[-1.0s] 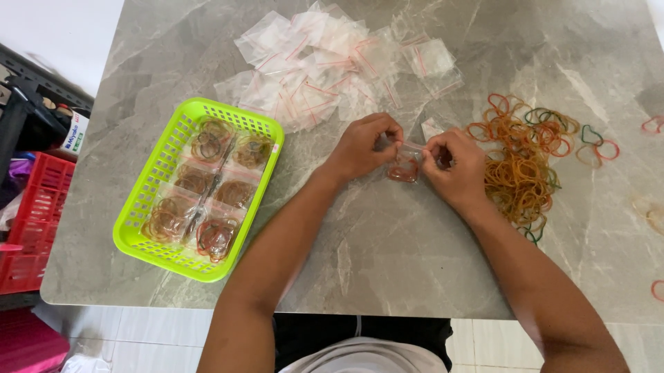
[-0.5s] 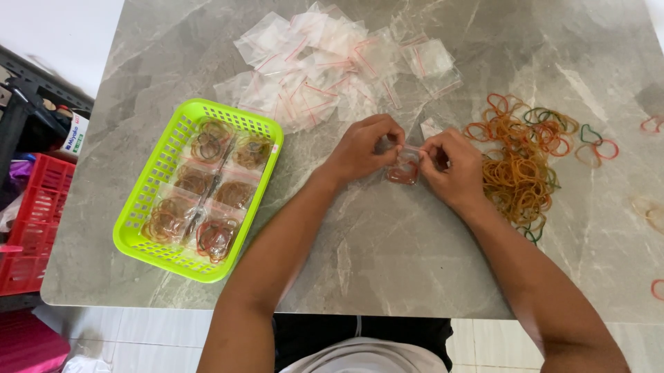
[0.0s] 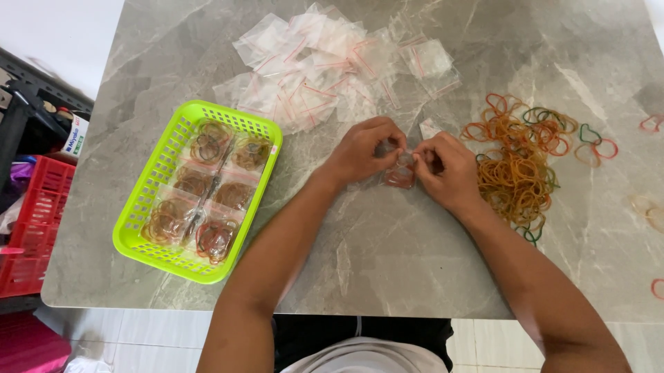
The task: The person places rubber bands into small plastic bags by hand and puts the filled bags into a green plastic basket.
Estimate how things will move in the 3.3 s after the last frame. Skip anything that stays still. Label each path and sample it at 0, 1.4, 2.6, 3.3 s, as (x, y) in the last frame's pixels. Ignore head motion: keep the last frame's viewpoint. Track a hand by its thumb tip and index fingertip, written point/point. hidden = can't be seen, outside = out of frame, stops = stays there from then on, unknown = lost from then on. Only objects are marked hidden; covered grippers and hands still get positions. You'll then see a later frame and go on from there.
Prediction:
left hand: (404, 152)/(401, 146) (401, 144)/(398, 138) (398, 139)/(396, 136) (397, 136)/(396, 132)
right hand: (413, 153)/(416, 155) (422, 142)/(425, 145) stops

